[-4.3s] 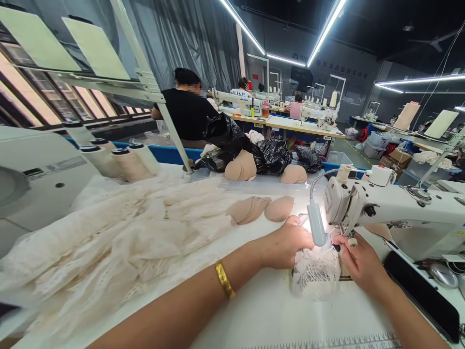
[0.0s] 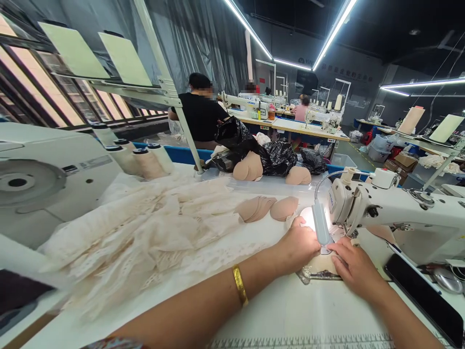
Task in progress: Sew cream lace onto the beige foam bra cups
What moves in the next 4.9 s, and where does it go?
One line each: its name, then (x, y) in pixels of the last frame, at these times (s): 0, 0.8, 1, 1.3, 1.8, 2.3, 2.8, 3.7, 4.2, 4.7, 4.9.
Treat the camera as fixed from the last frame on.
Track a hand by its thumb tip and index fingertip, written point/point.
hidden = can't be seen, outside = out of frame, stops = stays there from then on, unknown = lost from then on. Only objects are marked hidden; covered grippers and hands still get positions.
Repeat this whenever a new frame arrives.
cream lace bra cup piece: (312, 228) (304, 220) stops
sheer cream lace panel: hidden (259, 281) (260, 328) (274, 327) outside outside (276, 340) (279, 303) (283, 297) (289, 281) (293, 240)
left hand: (315, 245)/(313, 252) (243, 276)/(236, 293) (262, 297)/(249, 304) (266, 302)/(249, 311) (283, 331)/(266, 334) (289, 312)/(281, 299) (268, 305)/(263, 287) (255, 200)/(255, 201) (280, 258)/(279, 261) (292, 253)/(285, 250) (279, 254)/(276, 258)
right hand: (335, 255)/(327, 252) (299, 307)/(298, 282) (291, 286)/(289, 266) (303, 270)/(303, 262) (283, 293)/(289, 298) (287, 286)/(290, 291) (305, 274)/(305, 283) (306, 251)/(307, 258) (307, 260)/(307, 252) (324, 259)/(320, 248) (315, 258)/(305, 254)

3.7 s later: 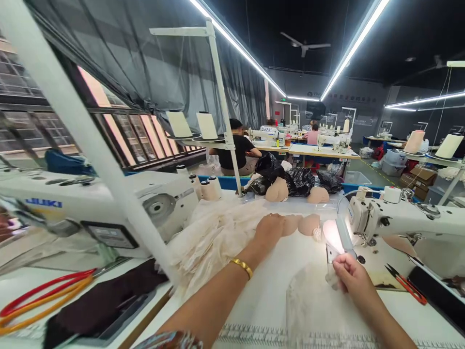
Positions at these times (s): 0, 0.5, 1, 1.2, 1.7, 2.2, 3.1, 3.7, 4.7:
sheer cream lace panel: (314, 305) (317, 299) (323, 281) (321, 249) (336, 268) (340, 274) (342, 272) (342, 273) (319, 300)
left hand: (286, 217)/(286, 218) (312, 265)/(311, 268) (323, 259)/(316, 256) (310, 261)/(309, 265) (331, 274)/(325, 280) (334, 272)/(335, 276) (340, 266)/(338, 273) (340, 260)/(339, 265) (317, 288)/(321, 285)
right hand: (333, 259)/(333, 269) (335, 266)/(334, 262) (349, 262)/(345, 254) (342, 264)/(333, 260) (354, 270)/(342, 274) (358, 275)/(345, 281) (355, 271)/(345, 270) (355, 268)/(349, 272) (336, 318)/(340, 278)

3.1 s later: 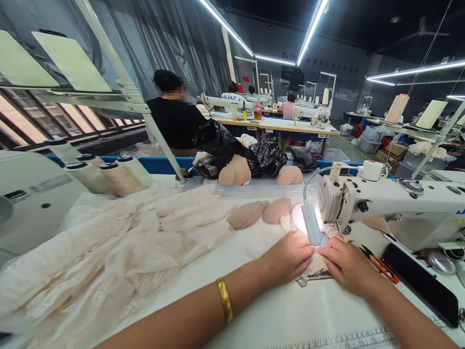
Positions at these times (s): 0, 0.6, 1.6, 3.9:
sheer cream lace panel: (314, 260) (314, 260) (281, 307) (316, 299)
beige foam bra cup: hidden hidden (291, 301) (316, 272)
left hand: (311, 255)/(310, 262) (312, 248)/(311, 252) (274, 303)/(284, 288) (302, 292)/(306, 302)
right hand: (328, 257)/(317, 257) (329, 254)/(322, 257) (301, 326)/(310, 269) (334, 256)/(319, 262)

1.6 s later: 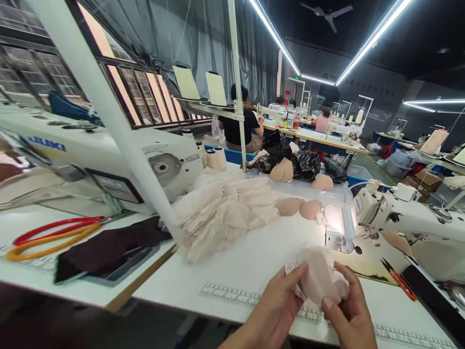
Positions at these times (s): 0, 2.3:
sheer cream lace panel: (312, 278) (335, 288)
beige foam bra cup: (320, 276) (337, 266)
left hand: (314, 268)/(316, 265) (324, 278)/(328, 285)
right hand: (327, 297)/(333, 262) (354, 260)/(339, 260)

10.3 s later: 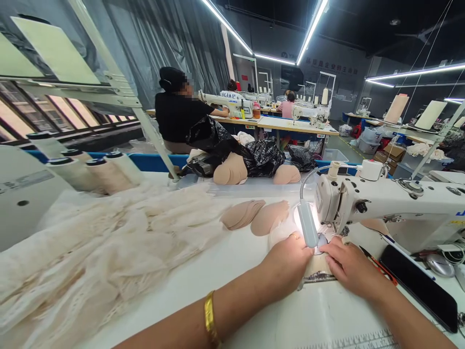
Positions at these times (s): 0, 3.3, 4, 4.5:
sheer cream lace panel: (309, 247) (228, 345) (271, 346) (275, 331)
orange-handled thread snips: (381, 269) (331, 293) (294, 318) (313, 332)
right hand: (330, 257)/(321, 260) (335, 308)/(329, 289) (283, 316)/(298, 319) (287, 327)/(308, 322)

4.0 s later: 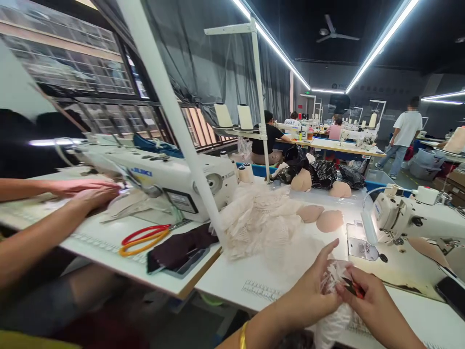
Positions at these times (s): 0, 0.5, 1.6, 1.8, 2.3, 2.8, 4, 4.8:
sheer cream lace panel: (334, 301) (338, 290) (293, 292) hidden hidden hidden hidden hidden
sheer cream lace panel: hidden hidden hidden hidden (340, 264) (332, 273) (330, 269) hidden
orange-handled thread snips: (352, 286) (371, 291) (330, 264) (364, 275) (426, 293) (426, 293) (426, 293) hidden
left hand: (346, 303)/(338, 245) (266, 202)/(275, 189) (326, 273)/(333, 260) (293, 225)/(298, 212) (342, 256)/(334, 259) (347, 258)/(337, 253) (315, 211)/(316, 213) (366, 282)/(363, 267)
right hand: (342, 286)/(350, 298) (350, 285)/(359, 299) (333, 265)/(331, 273) (363, 280)/(365, 282) (366, 292)/(363, 273) (349, 304)/(344, 293) (346, 252)/(346, 261) (339, 255)/(338, 246)

